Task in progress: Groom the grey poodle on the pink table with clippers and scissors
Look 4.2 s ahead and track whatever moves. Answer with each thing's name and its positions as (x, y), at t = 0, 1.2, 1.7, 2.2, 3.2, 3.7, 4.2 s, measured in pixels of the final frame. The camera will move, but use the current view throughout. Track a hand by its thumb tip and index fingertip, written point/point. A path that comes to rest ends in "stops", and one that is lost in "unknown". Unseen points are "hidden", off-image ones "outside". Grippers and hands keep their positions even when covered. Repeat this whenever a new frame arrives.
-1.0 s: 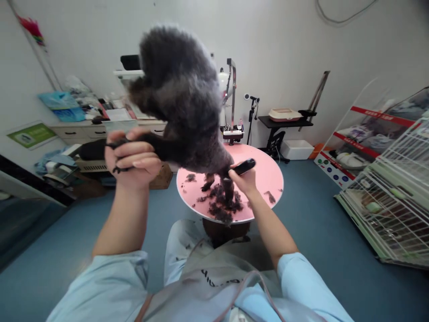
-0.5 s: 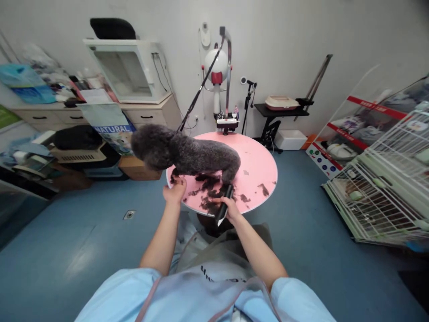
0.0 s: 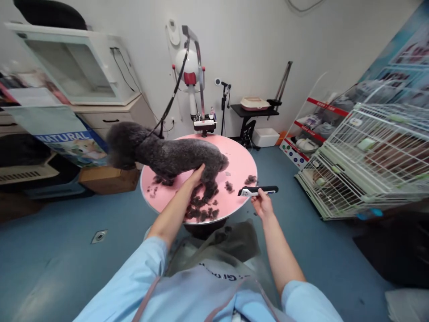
black and white hair clipper: (258, 191) (197, 199) (201, 204) (204, 209) (218, 194) (229, 187) (226, 188)
right hand: (259, 184)/(258, 189) (192, 200)/(198, 189) (198, 200)/(200, 193) (208, 200)/(205, 195) (211, 192)/(215, 183) (216, 191)/(225, 185) (218, 190)/(229, 185)

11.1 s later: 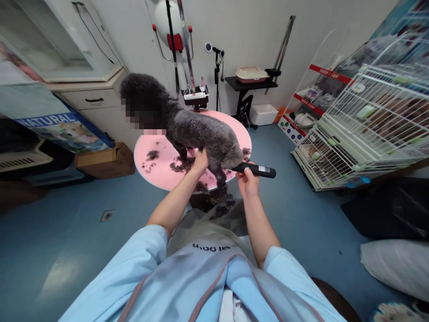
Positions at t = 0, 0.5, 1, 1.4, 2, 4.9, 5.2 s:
black and white hair clipper: (255, 170) (242, 149) (245, 156) (237, 165) (246, 180) (233, 180) (239, 164)
right hand: (243, 168)/(247, 163) (225, 161)/(225, 155) (228, 165)/(230, 161) (225, 173)/(226, 166) (233, 180)/(238, 177) (221, 179)/(223, 175) (232, 162)/(232, 160)

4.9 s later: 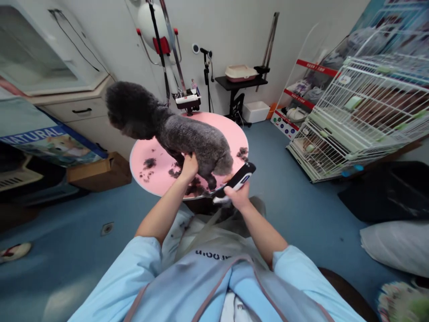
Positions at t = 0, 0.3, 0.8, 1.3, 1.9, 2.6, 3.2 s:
grey poodle: (178, 133) (180, 135) (179, 135) (182, 137) (171, 142) (167, 140) (161, 134)
black and white hair clipper: (235, 182) (239, 166) (246, 179) (254, 181) (249, 169) (240, 182) (218, 183)
left hand: (194, 148)/(199, 151) (195, 154)/(190, 165) (206, 175)/(215, 171) (226, 151)/(216, 164) (217, 120)/(208, 144) (219, 112)/(211, 132) (211, 104)/(204, 126)
right hand: (222, 182)/(224, 178) (232, 164)/(232, 163) (247, 173)/(241, 175) (253, 179)/(250, 176) (228, 171)/(240, 164) (221, 178)/(232, 171) (206, 182)/(217, 173)

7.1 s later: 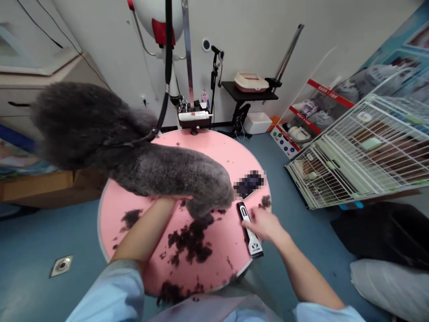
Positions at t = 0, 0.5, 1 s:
black and white hair clipper: (249, 229) (269, 244) (279, 222)
right hand: (244, 214)/(250, 211) (268, 232)/(259, 231) (295, 211)/(272, 215)

